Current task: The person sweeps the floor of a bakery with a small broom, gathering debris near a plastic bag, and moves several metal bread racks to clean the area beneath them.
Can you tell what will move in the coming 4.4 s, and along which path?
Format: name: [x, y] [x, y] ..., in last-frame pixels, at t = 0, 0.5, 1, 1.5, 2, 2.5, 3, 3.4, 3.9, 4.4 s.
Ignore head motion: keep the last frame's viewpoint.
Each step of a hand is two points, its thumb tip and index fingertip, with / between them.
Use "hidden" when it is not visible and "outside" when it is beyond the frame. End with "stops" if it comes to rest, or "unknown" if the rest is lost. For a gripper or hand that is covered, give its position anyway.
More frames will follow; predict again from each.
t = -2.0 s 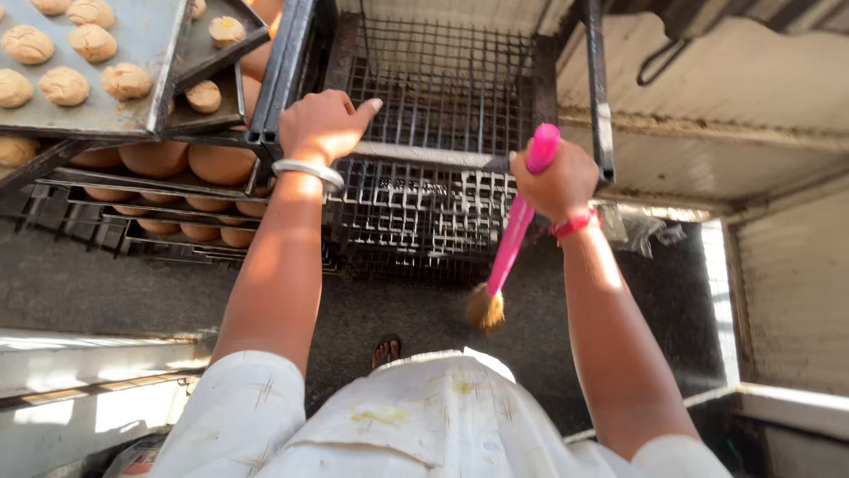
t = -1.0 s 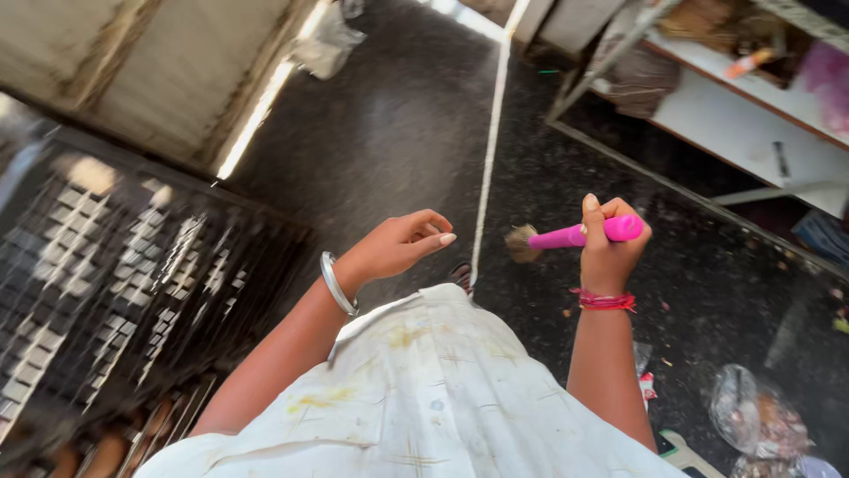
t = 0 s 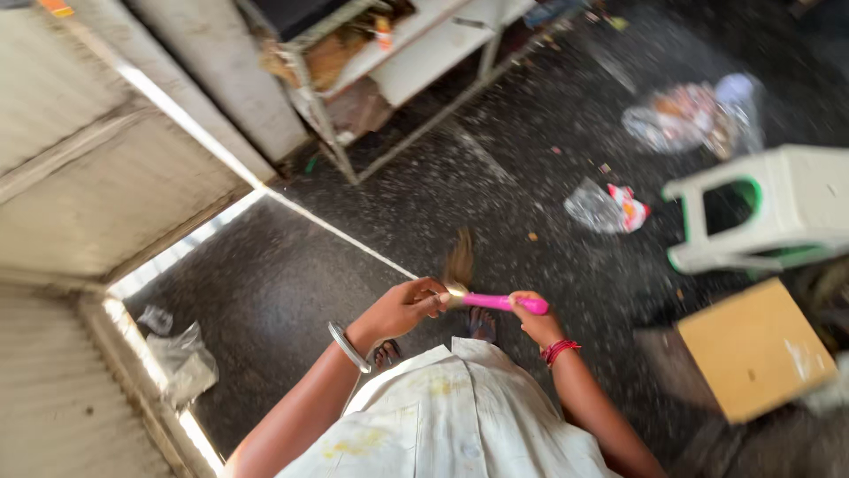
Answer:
grass broom with pink handle: [478, 300] [535, 308] [664, 221] [598, 188] outside outside outside outside outside outside
left hand: [445, 298]/[446, 299] [543, 327]/[532, 329] [618, 289]/[604, 295] [603, 162]/[599, 173] [619, 54]/[617, 65] outside outside outside outside outside
right hand: [510, 303]/[509, 301] [580, 340]/[584, 335] [744, 283]/[701, 272] [637, 180]/[631, 188] outside outside outside outside outside outside

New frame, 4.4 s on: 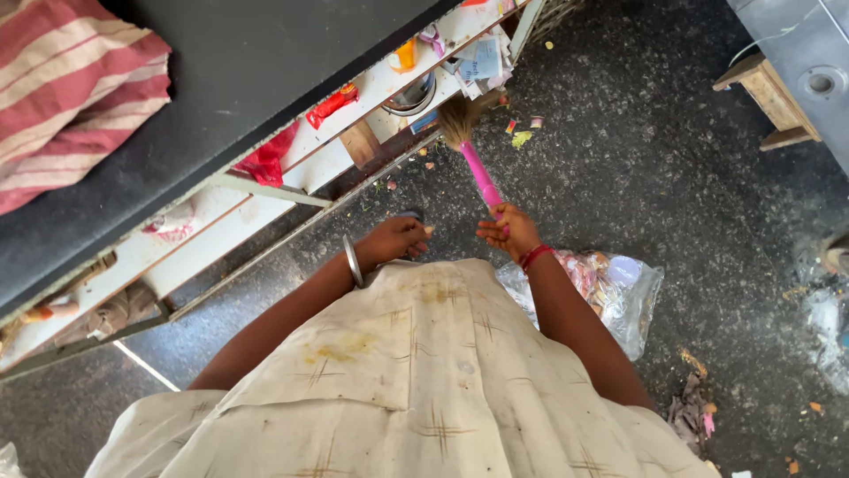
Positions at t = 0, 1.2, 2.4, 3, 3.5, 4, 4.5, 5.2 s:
grass broom with pink handle: [475, 165] [449, 123] [550, 182] [525, 134] [494, 146] [526, 138] [529, 149] [514, 130]
blue and white newspaper sheet: [424, 122] [424, 122] [424, 122] [424, 122] [424, 122] [424, 122] [444, 99] [502, 122]
left hand: [427, 230]/[423, 241] [341, 188]/[339, 202] [473, 215]/[463, 226] [470, 165]/[465, 175] [440, 124]/[430, 128] [428, 117]/[408, 114] [435, 105]/[429, 107] [477, 171]/[476, 166]
right hand: [499, 224]/[494, 212] [461, 184]/[458, 176] [556, 248]/[539, 259] [475, 190]/[483, 170] [462, 167]/[455, 168] [484, 168]/[487, 162] [488, 175]/[492, 169] [482, 159]/[485, 156]

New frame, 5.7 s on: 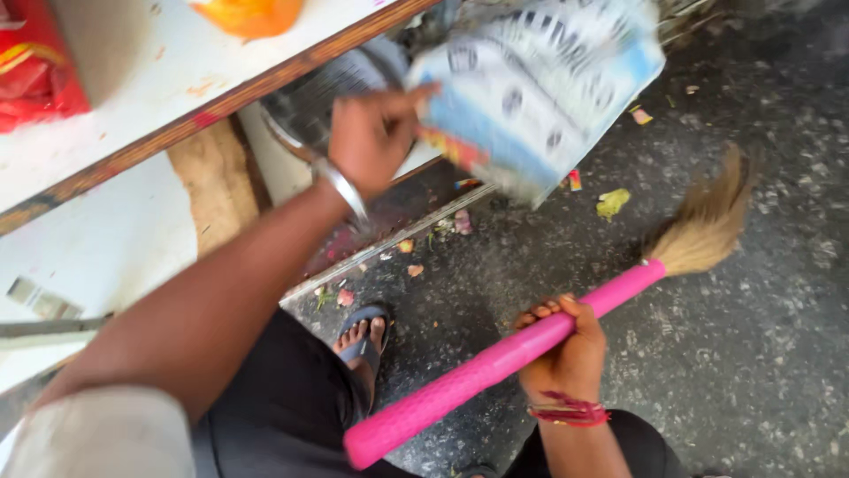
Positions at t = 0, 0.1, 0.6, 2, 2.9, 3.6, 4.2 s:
grass broom with pink handle: [604, 297] [597, 300] [569, 271] [561, 273] outside hidden hidden
blue and white newspaper sheet: [537, 93] [521, 72] hidden hidden hidden hidden hidden
left hand: [406, 113]/[431, 87] [376, 76]/[389, 55] [171, 69]/[182, 66] [408, 272]/[383, 262] outside outside unknown
right hand: [566, 298]/[567, 299] [560, 301]/[558, 304] [536, 304]/[534, 296] [521, 306]/[519, 295] outside unknown

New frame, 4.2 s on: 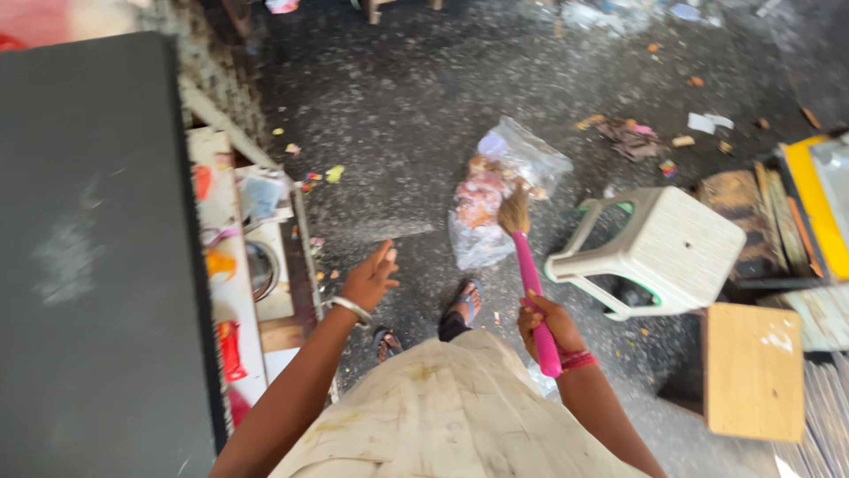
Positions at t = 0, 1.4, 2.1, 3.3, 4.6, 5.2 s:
grass broom with pink handle: [525, 260] [667, 100] [574, 115] [583, 9] [577, 180] [648, 222]
left hand: [391, 255]/[388, 241] [542, 43]/[557, 47] [498, 61]/[507, 71] outside [567, 198]/[570, 190] [646, 246]/[627, 236]
right hand: [533, 291]/[526, 300] [713, 114]/[676, 101] [607, 128]/[584, 127] [599, 20]/[576, 22] [558, 307]/[563, 305] [689, 397]/[681, 387]

